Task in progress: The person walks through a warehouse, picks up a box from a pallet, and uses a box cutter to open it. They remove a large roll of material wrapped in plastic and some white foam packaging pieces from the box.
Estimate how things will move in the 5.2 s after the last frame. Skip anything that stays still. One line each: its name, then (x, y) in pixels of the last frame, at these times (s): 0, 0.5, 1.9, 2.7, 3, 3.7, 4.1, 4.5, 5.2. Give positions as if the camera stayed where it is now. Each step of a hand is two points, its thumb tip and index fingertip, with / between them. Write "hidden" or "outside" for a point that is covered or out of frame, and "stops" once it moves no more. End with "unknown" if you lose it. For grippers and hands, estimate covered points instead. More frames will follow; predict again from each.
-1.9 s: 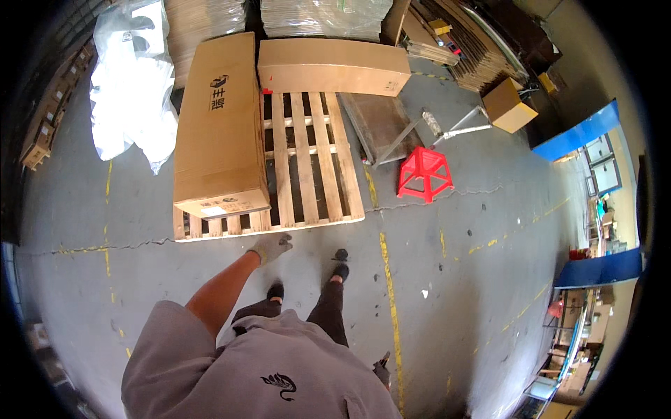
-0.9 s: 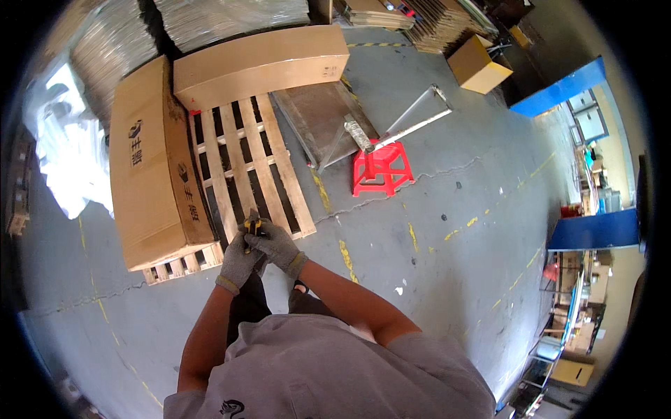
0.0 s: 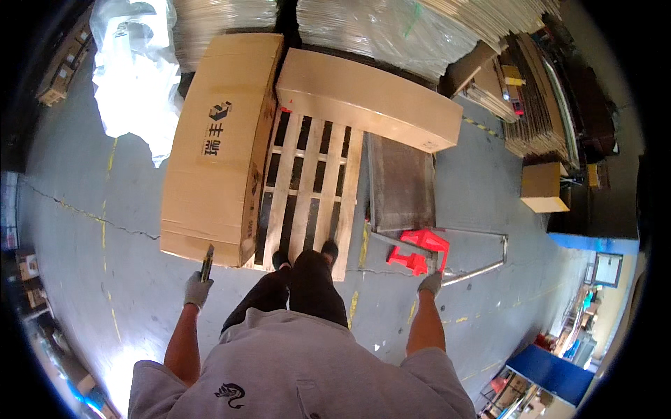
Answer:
large printed cardboard box: (218, 149) (218, 149) (218, 149) (236, 141) (237, 143) (241, 144) (240, 149) (241, 143) (223, 138)
yellow and black box cutter: (207, 265) (200, 269) (238, 256) (276, 217) (278, 212) (294, 215) (332, 240) (332, 239) (263, 212)
left hand: (210, 281)/(202, 279) (208, 283)/(198, 283) (256, 259)/(253, 266) (294, 214)/(290, 223) (292, 208)/(290, 219) (306, 207)/(307, 219) (346, 230)/(349, 240) (348, 233)/(350, 242) (268, 198)/(265, 210)
right hand: (428, 273)/(430, 272) (438, 286)/(441, 287) (297, 79)/(304, 80) (266, 46)/(273, 42) (266, 43)/(275, 45) (264, 39)/(270, 42) (267, 32)/(273, 37) (269, 30)/(274, 34) (266, 7)/(268, 12)

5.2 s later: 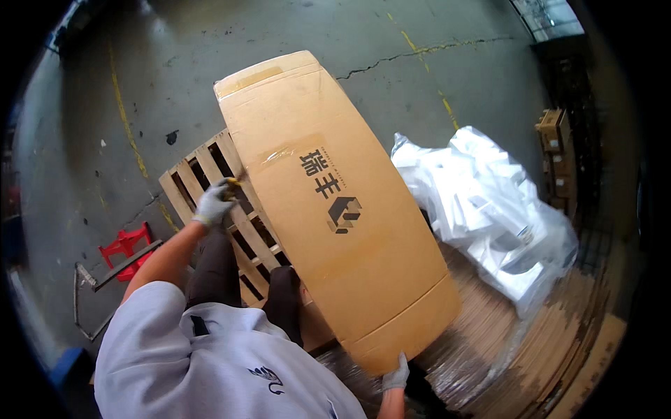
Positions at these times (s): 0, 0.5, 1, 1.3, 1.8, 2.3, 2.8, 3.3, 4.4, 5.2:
large printed cardboard box: (338, 209) (305, 183) (322, 173) (331, 153) (336, 129) (367, 110) (348, 67) (318, 57) (316, 18) (332, 18)
yellow and black box cutter: (231, 185) (253, 159) (229, 91) (200, 56) hidden hidden hidden hidden hidden hidden
left hand: (236, 203)/(231, 188) (250, 170)/(251, 153) (236, 104)/(236, 104) (214, 67)/(218, 70) outside unknown
right hand: (403, 354)/(398, 349) (422, 383)/(424, 372) (490, 338)/(497, 310) (519, 28)/outside unknown

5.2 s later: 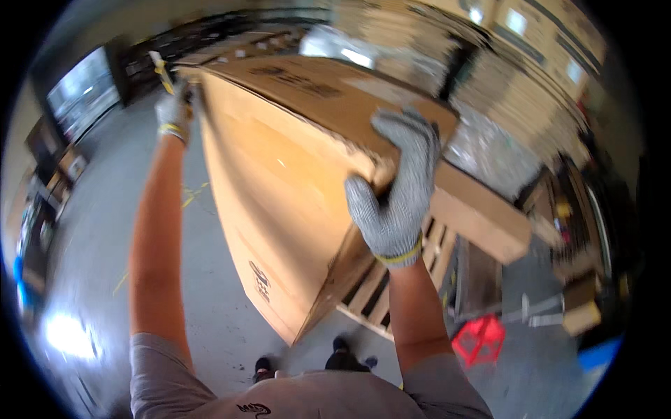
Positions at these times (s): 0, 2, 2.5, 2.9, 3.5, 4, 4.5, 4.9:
large printed cardboard box: (309, 173) (134, 406) (153, 397) (122, 379) (103, 358) (98, 357) (109, 350) (139, 368)
yellow and black box cutter: (165, 78) (58, 342) (60, 336) (66, 282) (69, 265) (69, 262) (84, 251) (100, 251)
left hand: (183, 79)/(185, 89) (68, 345)/(72, 334) (70, 337)/(77, 327) (73, 283)/(85, 278) (76, 272)/(84, 265) (75, 270)/(85, 265) (88, 263)/(97, 262) (98, 264)/(106, 250)

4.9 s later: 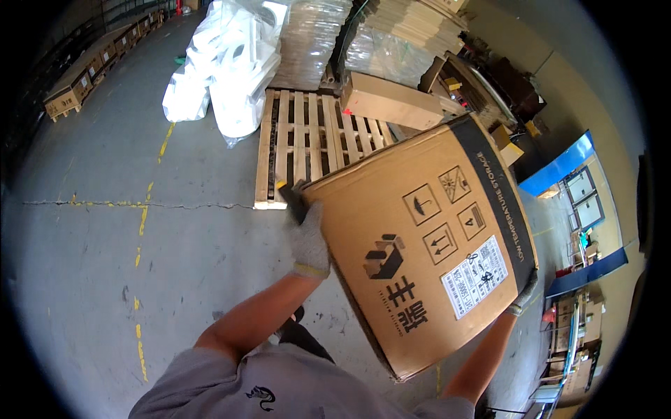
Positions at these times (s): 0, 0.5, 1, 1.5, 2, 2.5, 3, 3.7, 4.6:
large printed cardboard box: (419, 243) (424, 211) (463, 198) (482, 239) (491, 212) (488, 207) (500, 206) (500, 202) (493, 215)
yellow and black box cutter: (292, 200) (377, 136) (453, 164) (481, 200) (431, 158) (438, 176) (465, 177) (458, 179) (466, 179)
left hand: (319, 205)/(309, 187) (389, 147)/(384, 144) (463, 170)/(460, 173) (484, 211)/(480, 215) (438, 168)/(438, 171) (431, 183)/(431, 179) (455, 178)/(463, 170) (454, 181)/(458, 173) (460, 186)/(463, 172)

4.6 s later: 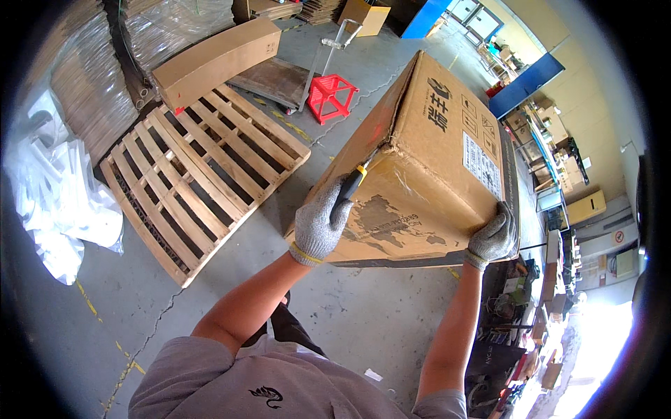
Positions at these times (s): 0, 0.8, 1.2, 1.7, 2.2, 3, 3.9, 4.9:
large printed cardboard box: (419, 178) (405, 175) (406, 179) (401, 186) (355, 198) (345, 215) (342, 211) (376, 193)
yellow and black box cutter: (352, 183) (354, 188) (322, 212) (319, 223) (300, 233) (277, 253) (286, 245) (317, 159)
left hand: (350, 202)/(342, 176) (345, 207)/(337, 184) (318, 225)/(315, 210) (312, 232)/(308, 220) (297, 241)/(294, 231) (274, 254)/(272, 252) (283, 242)/(286, 240) (341, 196)/(332, 160)
right hand: (504, 212)/(502, 204) (506, 214)/(503, 204) (511, 218)/(507, 206) (516, 222)/(526, 215) (399, 238)/(424, 228) (376, 241)/(394, 239) (373, 242)/(391, 239) (469, 213)/(493, 208)

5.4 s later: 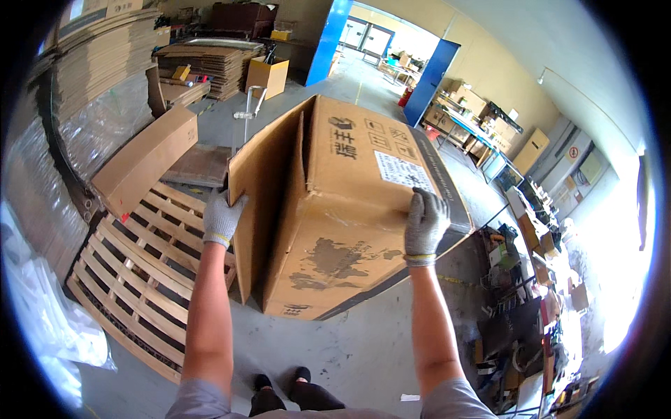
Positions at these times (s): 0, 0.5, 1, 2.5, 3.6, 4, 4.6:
large printed cardboard box: (346, 204) (375, 202) (414, 215) (431, 222) (416, 240) (403, 235) (417, 251)
yellow and black box cutter: (225, 183) (259, 218) hidden (142, 223) (353, 164) (358, 167) (379, 170)
left hand: (245, 200)/(236, 192) (277, 242)/(266, 233) (297, 359)/(278, 346) (174, 230)/(153, 208) (368, 194)/(368, 169) (384, 208)/(373, 172) (370, 213)/(394, 176)
right hand: (417, 197)/(416, 193) (440, 205)/(435, 199) (482, 201)/(479, 195) (487, 264)/(492, 253) (509, 286)/(523, 280) (484, 290)/(479, 287) (511, 361)/(517, 337)

